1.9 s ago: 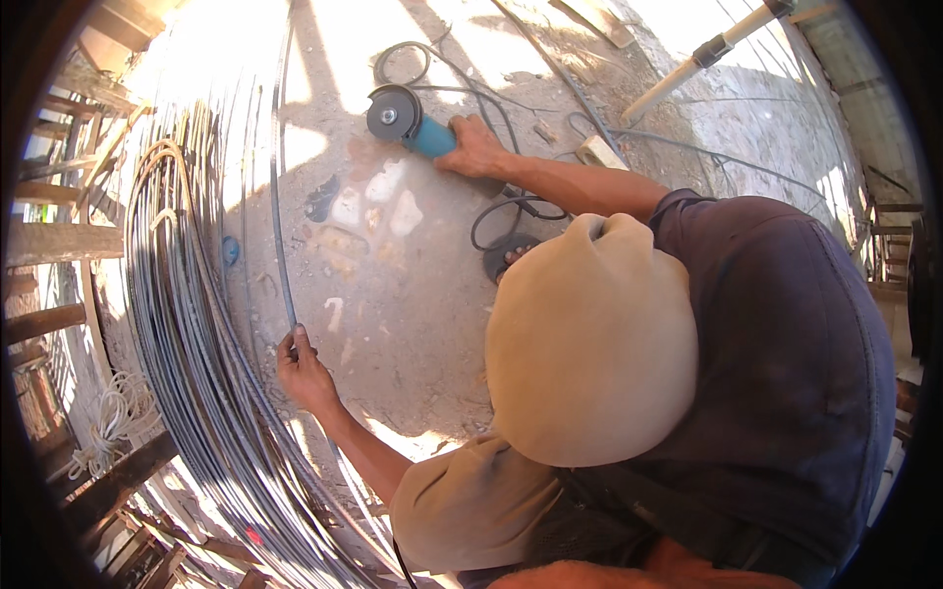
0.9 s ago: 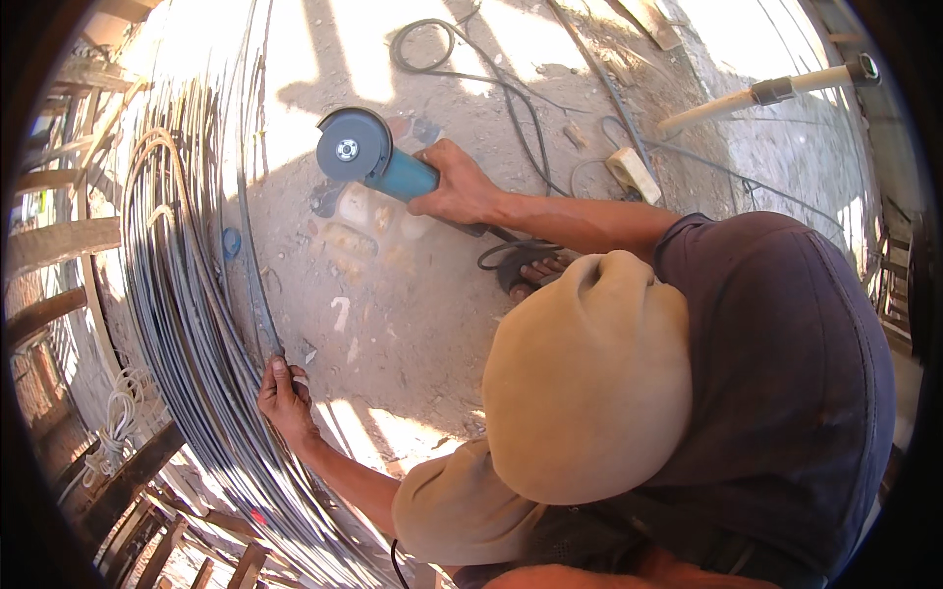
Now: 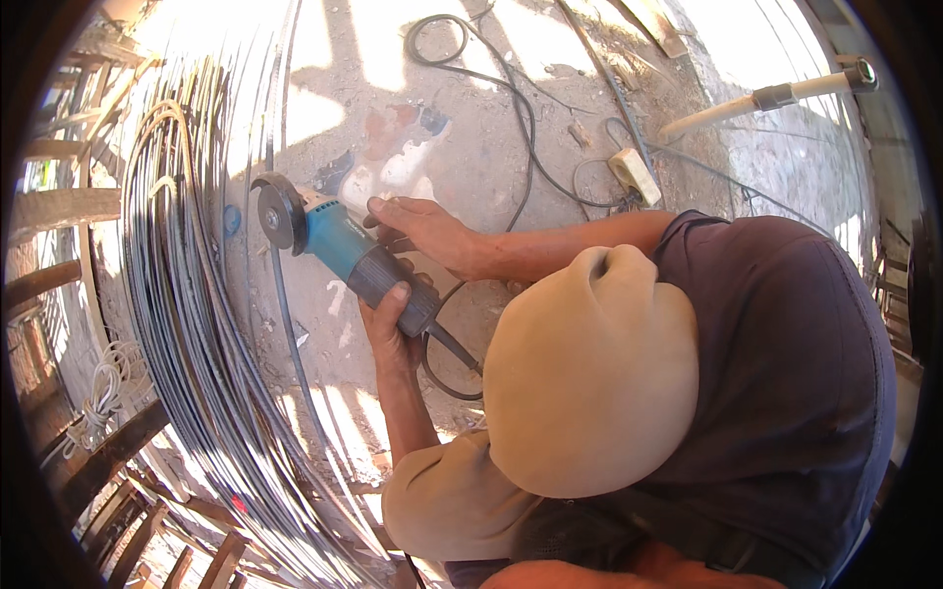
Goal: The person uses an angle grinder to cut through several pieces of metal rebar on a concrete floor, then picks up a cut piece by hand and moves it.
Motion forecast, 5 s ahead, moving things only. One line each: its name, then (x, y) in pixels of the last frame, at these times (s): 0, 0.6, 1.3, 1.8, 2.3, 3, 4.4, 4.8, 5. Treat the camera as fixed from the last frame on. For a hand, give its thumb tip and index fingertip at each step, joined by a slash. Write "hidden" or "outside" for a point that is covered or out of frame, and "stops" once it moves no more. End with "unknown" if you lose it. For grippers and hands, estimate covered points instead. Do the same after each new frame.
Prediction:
teal angle grinder: (348, 250) (377, 233) (361, 227) (397, 196) (411, 180) (368, 169) (358, 174) (367, 169) (377, 164)
steel rebar rod: (270, 140) (270, 140) (270, 140) (270, 140) (281, 127) (300, 117) (301, 121) (298, 116) (296, 108)
left hand: (399, 287)/(393, 252) (431, 285)/(429, 266) (422, 281)/(435, 255) (373, 276)/(339, 267) (302, 311)/(312, 324) (304, 305)/(318, 335) (303, 300)/(323, 335) (311, 298)/(326, 324) (320, 306)/(314, 317)
right hand: (369, 214)/(365, 233) (383, 178)/(353, 215) (354, 177)/(342, 224) (373, 211)/(373, 184) (383, 189)/(368, 168) (351, 198)/(344, 168) (341, 207)/(336, 165) (353, 191)/(350, 152) (359, 189)/(352, 151)

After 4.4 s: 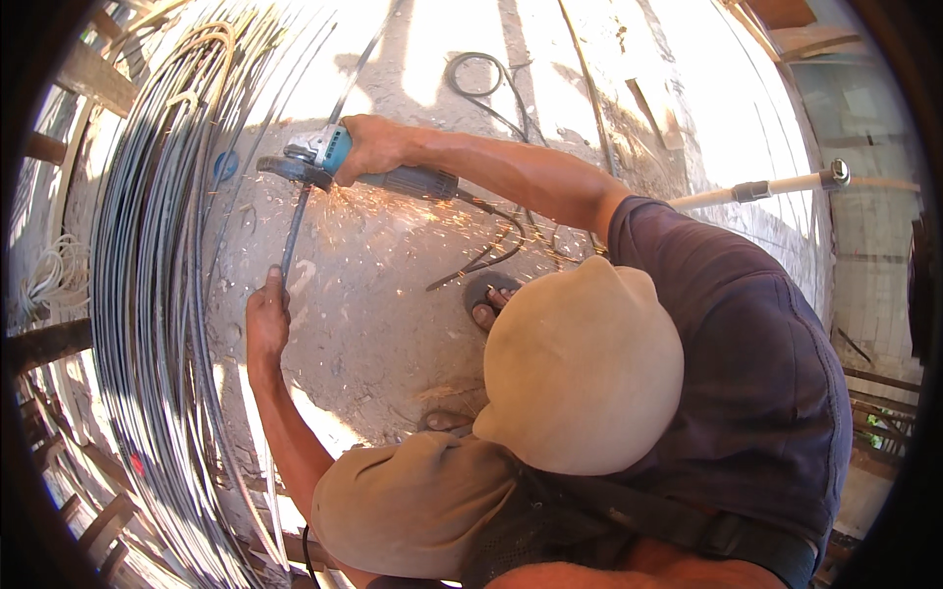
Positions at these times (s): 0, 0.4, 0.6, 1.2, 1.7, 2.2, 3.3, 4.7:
teal angle grinder: (368, 165) (380, 162) (390, 161) (387, 163) (381, 166) stops
left hand: (273, 266)/(280, 309) (281, 267)/(286, 299) (288, 277)/(277, 288) (280, 271)/(270, 282) (280, 272)/(268, 282) (280, 272)/(267, 280) (281, 271)/(273, 285) (282, 270)/(274, 285)
right hand: (344, 188)/(349, 151) (362, 176)/(367, 143) (369, 176)/(370, 142) (370, 181)/(370, 148) (364, 185)/(360, 150) stops

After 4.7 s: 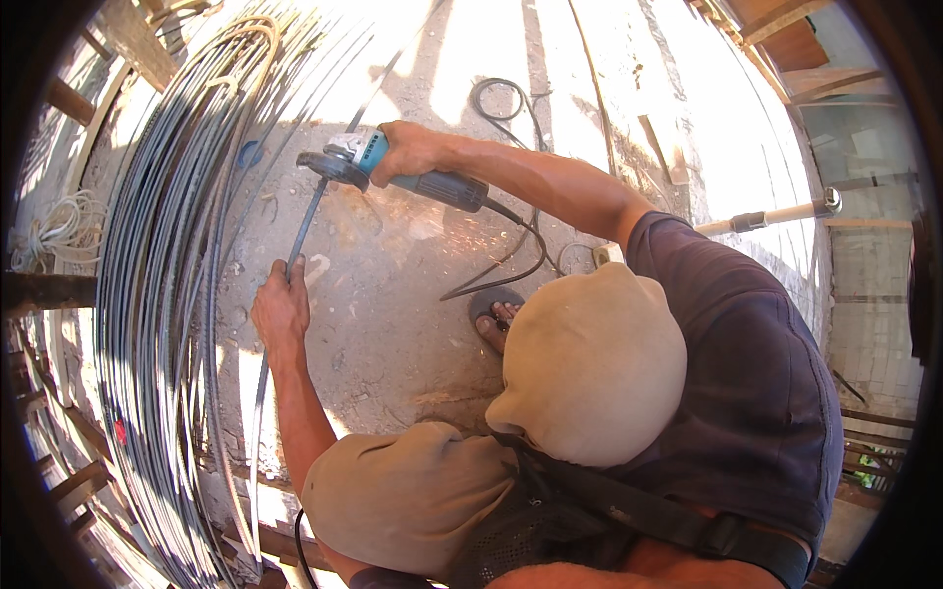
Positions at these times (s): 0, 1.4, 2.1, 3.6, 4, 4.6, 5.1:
teal angle grinder: (401, 172) (402, 170) (447, 165) (470, 175) (485, 176) (500, 164) (498, 148)
steel rebar rod: (374, 88) (380, 82) (391, 65) (414, 44) (393, 53) (392, 50) (374, 73)
left hand: (298, 260)/(287, 275) (299, 258)/(287, 269) (298, 261)/(274, 252) (321, 248)/(287, 220) (280, 257)/(270, 265) (278, 238)/(277, 280) (275, 231)/(280, 276)
right hand: (381, 186)/(381, 154) (382, 182)/(385, 151) (418, 157)/(422, 146) (459, 195)/(480, 172) (474, 190)/(491, 176) (488, 194)/(517, 162) (403, 17)/(386, 30)

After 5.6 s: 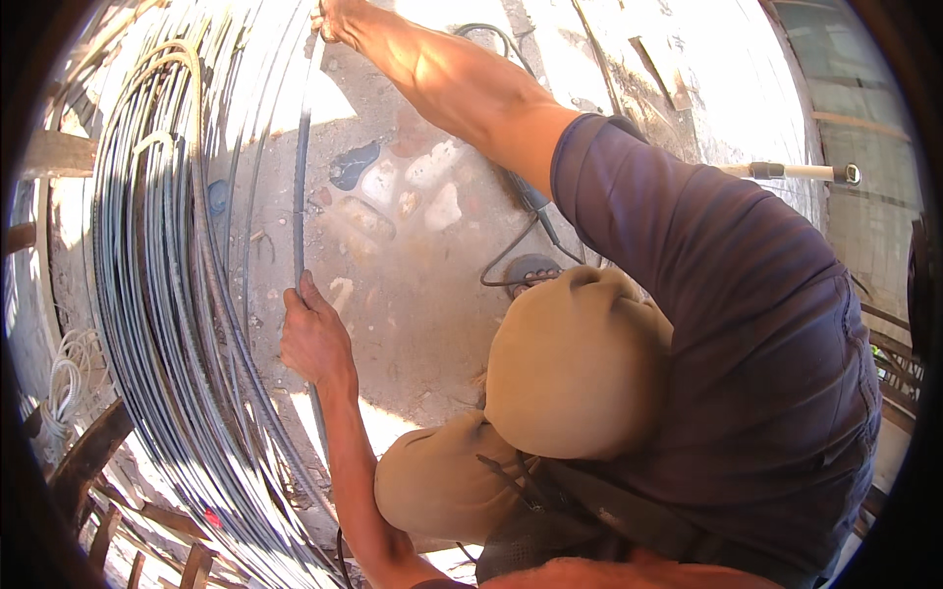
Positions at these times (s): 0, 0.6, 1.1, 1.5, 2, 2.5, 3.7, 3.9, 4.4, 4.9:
steel rebar rod: (312, 77) (301, 34) (260, 39) (250, 48) hidden hidden (597, 52) (603, 72) (588, 78) (662, 30)
long steel rebar rod: hidden hidden hidden hidden (296, 339) (325, 398) (343, 418) stops
left hand: (310, 280)/(311, 308) (282, 314)/(297, 350) (286, 345)/(301, 392) (323, 353)/(321, 374) (307, 355)/(287, 364) (308, 360)/(296, 361) (248, 367)/(224, 358) (246, 371)/(227, 363) (243, 347)/(228, 339) (161, 337)/(218, 301)

